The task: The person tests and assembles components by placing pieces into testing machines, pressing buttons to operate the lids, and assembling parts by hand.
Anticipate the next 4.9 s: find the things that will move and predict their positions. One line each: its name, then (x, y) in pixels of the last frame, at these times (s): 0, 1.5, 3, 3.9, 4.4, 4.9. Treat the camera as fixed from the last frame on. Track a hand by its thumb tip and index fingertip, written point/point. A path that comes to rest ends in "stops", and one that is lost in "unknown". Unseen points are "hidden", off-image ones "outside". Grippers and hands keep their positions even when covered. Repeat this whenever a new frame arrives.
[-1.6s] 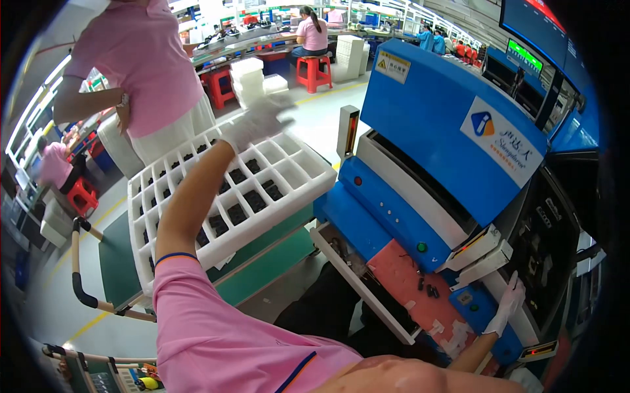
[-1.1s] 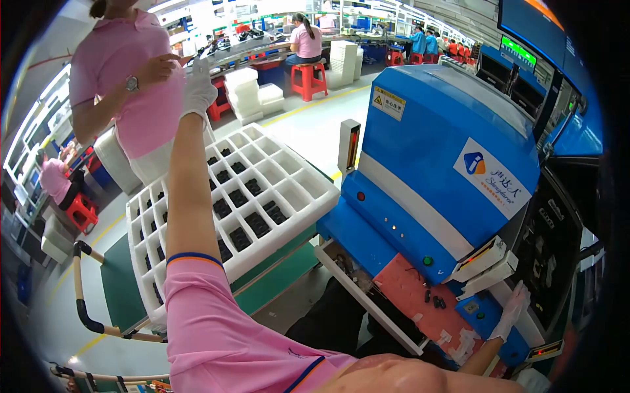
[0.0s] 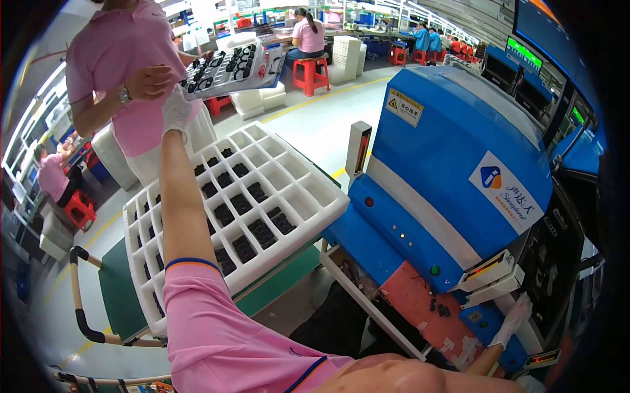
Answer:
left hand: (187, 93)/(182, 88) (156, 115)/(159, 108) (150, 120)/(150, 118) (409, 315)/(424, 303) (435, 314)/(440, 309) (430, 308)/(440, 304)

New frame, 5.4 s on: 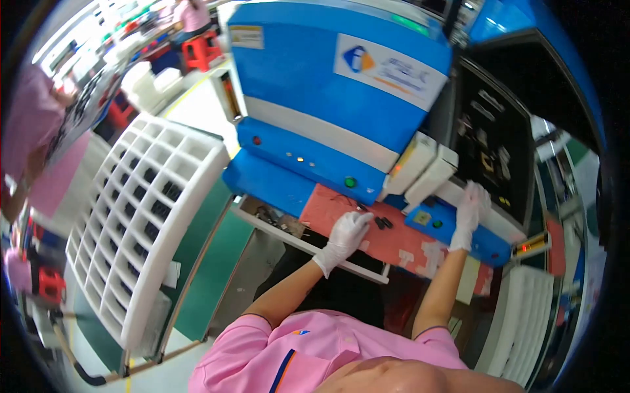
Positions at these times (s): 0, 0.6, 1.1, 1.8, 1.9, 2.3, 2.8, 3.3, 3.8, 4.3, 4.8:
left hand: (365, 225)/(369, 215) (365, 225)/(364, 214) (362, 223)/(365, 209) (361, 222)/(362, 208) (360, 220)/(362, 205) (361, 218)/(363, 205) (358, 216)/(362, 210) (354, 210)/(358, 210) (263, 120)/(248, 93) (266, 120)/(255, 93) (266, 119)/(254, 92)
right hand: (469, 184)/(471, 187) (472, 185)/(473, 182) (471, 185)/(474, 181) (469, 186)/(474, 182) (469, 185)/(474, 181) (470, 185)/(474, 181) (470, 186)/(474, 181) (472, 184)/(473, 182) (479, 183)/(477, 177) (298, 134)/(317, 100) (285, 131)/(302, 100)

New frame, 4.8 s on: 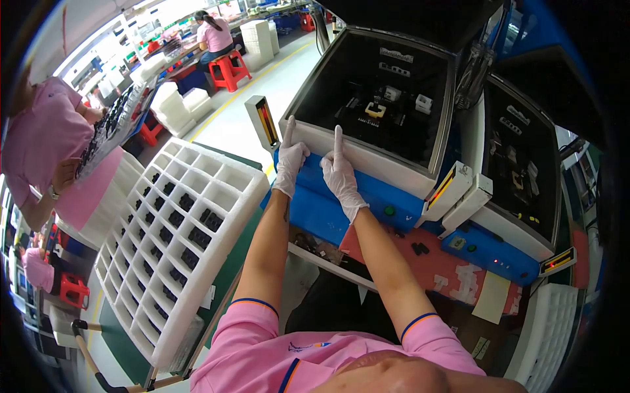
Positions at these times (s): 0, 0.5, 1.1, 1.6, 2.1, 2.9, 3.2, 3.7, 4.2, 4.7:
left hand: (304, 148)/(290, 119) (304, 148)/(290, 120) (299, 143)/(290, 118) (301, 149)/(293, 122) (302, 149)/(292, 120) (301, 148)/(289, 120) (299, 128)/(288, 99) (298, 141)/(294, 115) stops
right hand: (324, 160)/(341, 129) (324, 160)/(341, 130) (302, 151)/(306, 117) (318, 146)/(331, 117) (340, 156)/(364, 131) (345, 160)/(366, 132) stops

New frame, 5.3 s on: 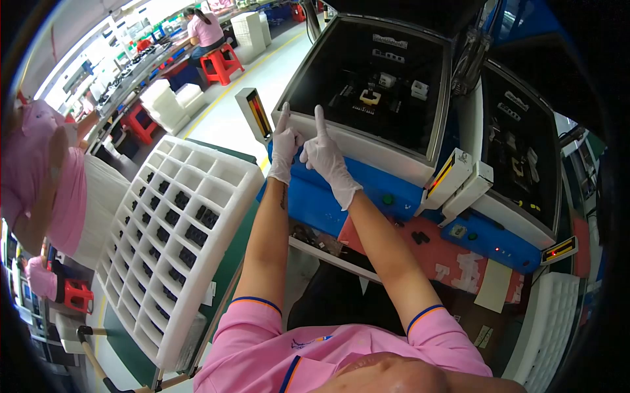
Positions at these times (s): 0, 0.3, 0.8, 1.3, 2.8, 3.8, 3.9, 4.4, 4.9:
left hand: (293, 132)/(287, 106) (293, 132)/(286, 106) (295, 131)/(287, 106) (294, 133)/(285, 104) (88, 133)/(80, 129) (351, 96)/(351, 98) (352, 99)/(351, 103) (356, 103)/(355, 101) (402, 119)/(413, 117)
right hand: (311, 146)/(323, 112) (323, 153)/(343, 117) (346, 157)/(363, 126) (349, 156)/(364, 126) (349, 156)/(363, 126) (343, 161)/(353, 131) (341, 163)/(343, 139) (520, 189)/(516, 172) (543, 157)/(541, 155)

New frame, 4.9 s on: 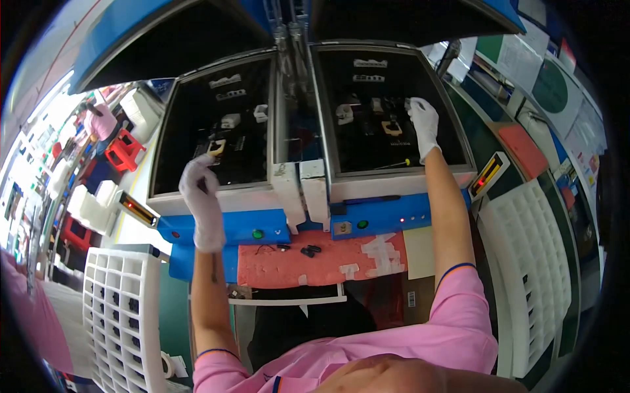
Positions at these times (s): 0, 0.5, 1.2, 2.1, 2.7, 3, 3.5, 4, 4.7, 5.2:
left hand: (208, 171)/(217, 163) (397, 104)/(400, 111) (398, 119)/(395, 120) (365, 108)/(364, 104) (393, 113)/(392, 113) (394, 112)/(392, 113) (391, 108)/(391, 113) (391, 99)/(389, 115) (377, 85)/(398, 105) (378, 85)/(396, 106)
right hand: (413, 101)/(412, 99) (401, 99)/(400, 109) (394, 104)/(391, 98) (395, 101)/(390, 98) (398, 98)/(391, 93) (397, 98)/(390, 94) (396, 99)/(388, 96) (390, 98)/(384, 96) (392, 98)/(384, 89) (394, 95)/(385, 91)

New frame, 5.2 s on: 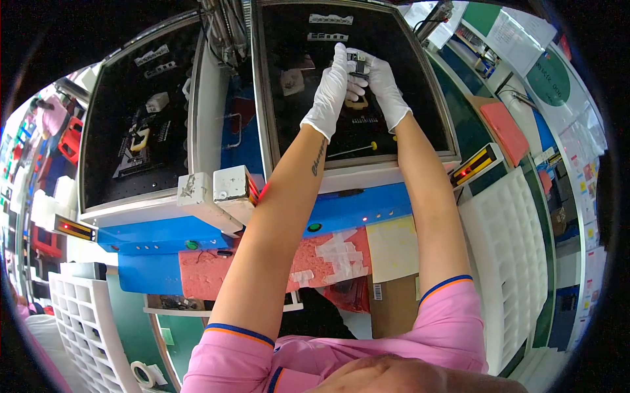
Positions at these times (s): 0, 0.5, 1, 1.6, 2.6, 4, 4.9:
left hand: (338, 45)/(362, 73) (339, 46)/(361, 74) (340, 46)/(358, 73) (329, 48)/(343, 70) (338, 271)/(326, 241) (110, 250)/(109, 232) (123, 123)/(131, 130)
right hand: (360, 58)/(348, 52) (358, 62)/(347, 53) (360, 62)/(350, 51) (356, 69)/(347, 65) (404, 202)/(433, 192) (112, 238)/(100, 227) (124, 109)/(137, 100)

